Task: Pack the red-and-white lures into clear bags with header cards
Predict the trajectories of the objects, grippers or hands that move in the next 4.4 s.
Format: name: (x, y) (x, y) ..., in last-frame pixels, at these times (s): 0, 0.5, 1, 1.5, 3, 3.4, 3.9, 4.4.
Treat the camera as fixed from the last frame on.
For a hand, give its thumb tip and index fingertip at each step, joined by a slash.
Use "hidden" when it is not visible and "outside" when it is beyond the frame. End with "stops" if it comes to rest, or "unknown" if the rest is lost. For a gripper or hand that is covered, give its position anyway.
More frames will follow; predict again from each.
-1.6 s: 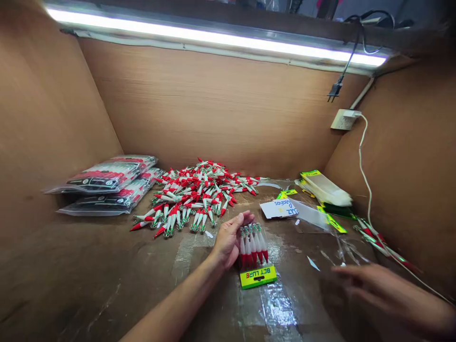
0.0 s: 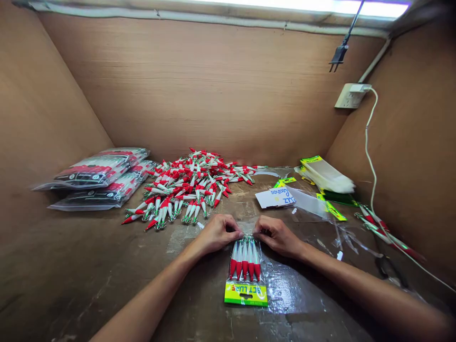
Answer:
clear bag of red-and-white lures with yellow header card: (246, 269) (247, 275) (245, 281) (239, 287) (247, 251) (250, 252) (155, 245) outside
left hand: (244, 235)/(243, 235) (244, 248)/(246, 249) (241, 253)/(239, 259) (229, 274)/(238, 255) (237, 221)/(239, 226) (235, 221)/(233, 224) (160, 236)/(148, 218) unknown
right hand: (256, 235)/(258, 238) (263, 240)/(257, 244) (269, 255)/(260, 256) (276, 275)/(256, 265) (264, 222)/(264, 231) (256, 239)/(259, 244) (272, 220)/(267, 210) (274, 208)/(266, 195)

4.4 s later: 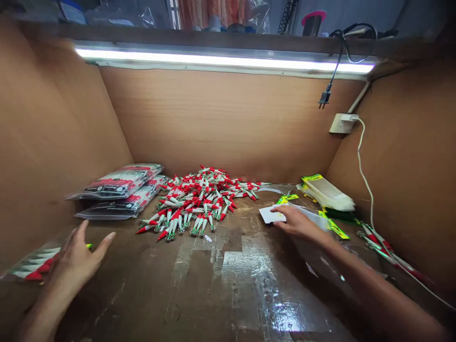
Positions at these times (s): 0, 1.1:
white paper note with blue handwriting: (275, 214) (211, 209)
right hand: (278, 223)/(270, 211) (230, 208)/(225, 203)

